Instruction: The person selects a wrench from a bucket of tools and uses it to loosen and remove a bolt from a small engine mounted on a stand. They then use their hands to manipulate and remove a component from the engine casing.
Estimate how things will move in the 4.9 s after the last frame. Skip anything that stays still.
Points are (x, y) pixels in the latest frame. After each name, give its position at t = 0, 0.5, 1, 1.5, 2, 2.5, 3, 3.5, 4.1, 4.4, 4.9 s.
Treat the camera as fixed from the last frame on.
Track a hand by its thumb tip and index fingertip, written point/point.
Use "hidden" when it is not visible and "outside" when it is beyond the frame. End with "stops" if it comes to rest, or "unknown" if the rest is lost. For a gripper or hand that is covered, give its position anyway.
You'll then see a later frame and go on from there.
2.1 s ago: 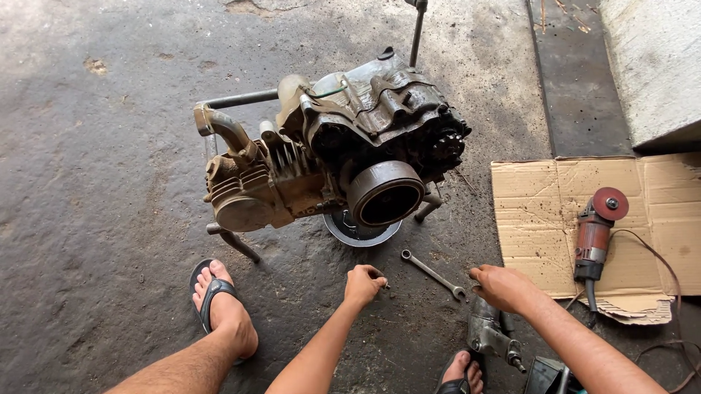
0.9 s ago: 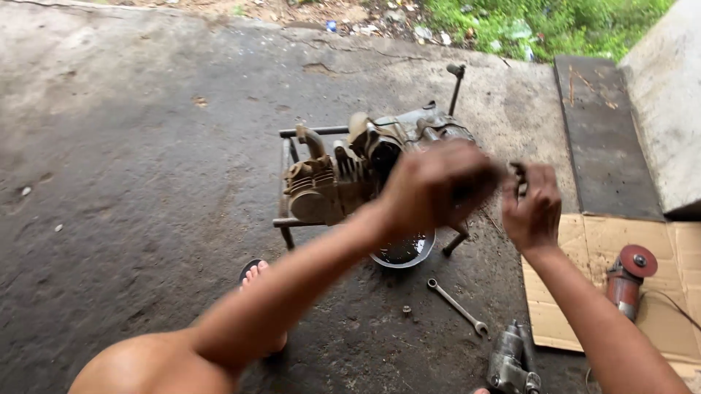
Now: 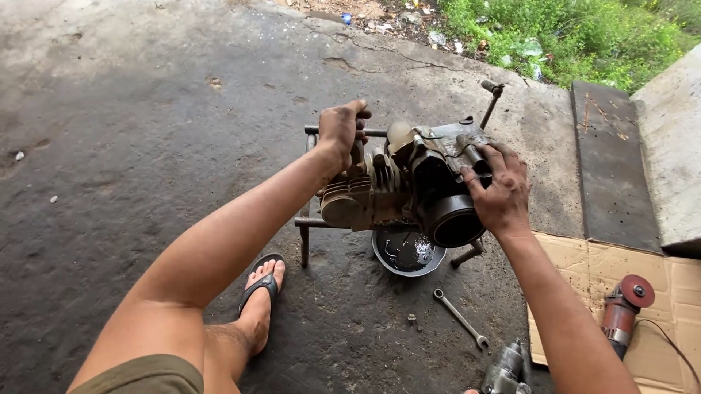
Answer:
small motorcycle engine: (407, 178) (407, 177) (406, 174) (407, 172) (409, 171) (414, 168) (402, 165) (413, 162) (411, 150) stops
left hand: (364, 100)/(371, 113) (374, 93)/(371, 120) (367, 83)/(369, 98) (363, 88)/(370, 99) (356, 80)/(361, 92) (343, 92)/(350, 115) (354, 84)/(362, 107) (347, 103)/(352, 123) (359, 106)/(363, 126) (381, 87)/(384, 108) (400, 67)/(398, 93)
right hand: (464, 173)/(481, 148) (478, 173)/(481, 151) (467, 173)/(482, 152) (403, 120)/(417, 104) (409, 121)/(415, 112) (400, 131)/(414, 118) (405, 134)/(420, 121) (401, 143)/(413, 125) (413, 146)/(420, 125) (431, 137)/(440, 121) (440, 130)/(452, 117)

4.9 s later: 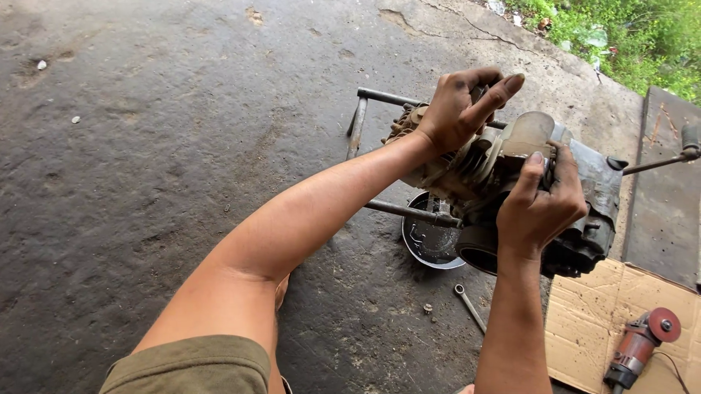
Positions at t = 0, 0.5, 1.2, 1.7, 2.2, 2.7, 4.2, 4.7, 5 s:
left hand: (522, 80)/(498, 106) (538, 79)/(506, 102) (538, 87)/(507, 106) (540, 90)/(510, 107) (538, 96)/(513, 108) (526, 93)/(501, 109) (527, 85)/(499, 101) stops

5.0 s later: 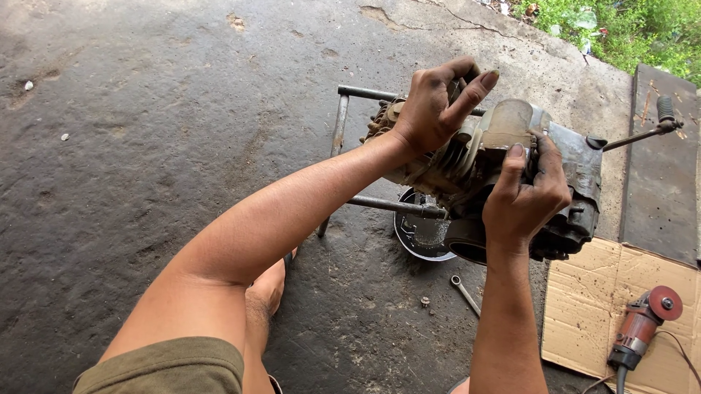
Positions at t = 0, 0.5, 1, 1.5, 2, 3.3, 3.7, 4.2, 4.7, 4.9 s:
left hand: (495, 78)/(473, 96) (501, 80)/(479, 94) (501, 82)/(479, 97) (503, 81)/(483, 95) (503, 82)/(482, 97) (503, 85)/(482, 98) (505, 87)/(483, 100) (504, 93)/(481, 107) stops
right hand: (519, 148)/(536, 133) (523, 152)/(539, 136) (524, 155)/(541, 138) (526, 155)/(541, 138) (524, 152)/(541, 139) (524, 155)/(542, 142) (526, 159)/(542, 144) stops

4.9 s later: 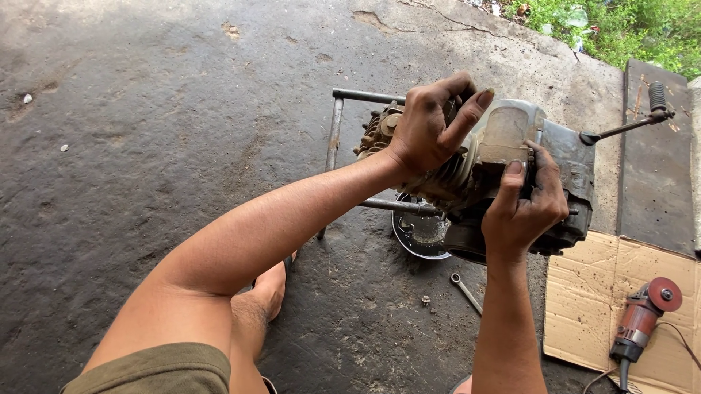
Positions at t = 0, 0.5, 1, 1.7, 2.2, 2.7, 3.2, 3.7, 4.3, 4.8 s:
small motorcycle engine: (476, 175) (477, 176) (478, 175) (481, 180) (480, 180) (479, 184) (469, 182) (460, 175) (453, 165) (453, 159)
left hand: (490, 98)/(468, 113) (491, 99)/(469, 114) (491, 100)/(470, 114) (505, 92)/(488, 103) (502, 38)/(503, 103) (514, 68)/(484, 110) (486, 44)/(469, 93) (441, 23)/(447, 66) (390, 37)/(406, 61) (393, 39)/(406, 58)
right hand: (518, 164)/(531, 148) (519, 164)/(530, 149) (519, 164)/(531, 149) (524, 165)/(535, 150) (522, 162)/(536, 147) (516, 159)/(542, 146) (505, 143)/(528, 133) (478, 116)/(497, 108) (438, 104)/(459, 97) (535, 220)/(530, 218)

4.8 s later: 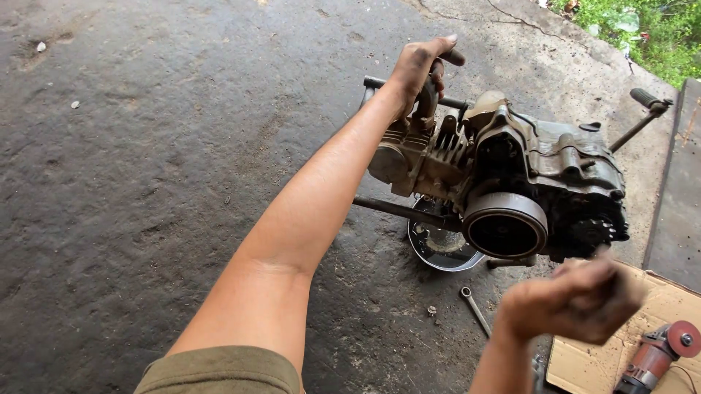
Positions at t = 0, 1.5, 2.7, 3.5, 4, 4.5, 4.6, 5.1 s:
small oily black plug: hidden (438, 234) (467, 254) (473, 256) (473, 256) (471, 255) stops
left hand: (452, 37)/(460, 60) (444, 34)/(456, 53) (437, 37)/(446, 57) (440, 38)/(449, 53) (442, 38)/(450, 55) (443, 40)/(449, 59) stops
right hand: (596, 256)/(586, 252) (426, 228)/(431, 235) (451, 246)/(454, 245) (452, 247)/(458, 248) (452, 248)/(457, 248) stops

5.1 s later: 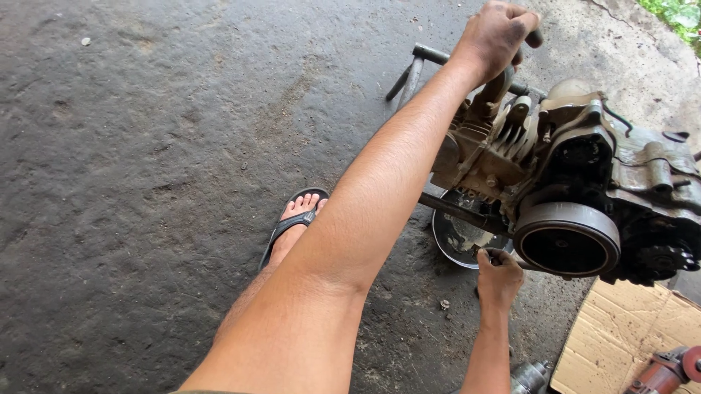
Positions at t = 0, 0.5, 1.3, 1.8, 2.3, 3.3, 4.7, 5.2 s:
small motorcycle engine: (562, 175) (556, 180) (556, 171) (562, 169) (542, 168) (567, 172) (610, 178) (621, 185)
small oily black plug: (493, 257) hidden hidden hidden (356, 210) stops
left hand: (535, 18)/(536, 43) (539, 19)/(539, 46) (539, 10)/(539, 29) (551, 3)/(546, 28) outside/(539, 16) (554, 14)/(546, 60) outside/(681, 88) outside/(695, 123)
right hand: (482, 251)/(486, 252) (380, 208)/(390, 203) (407, 241)/(401, 246) (407, 238)/(408, 248) (408, 259)/(418, 262) outside outside/(695, 199) outside

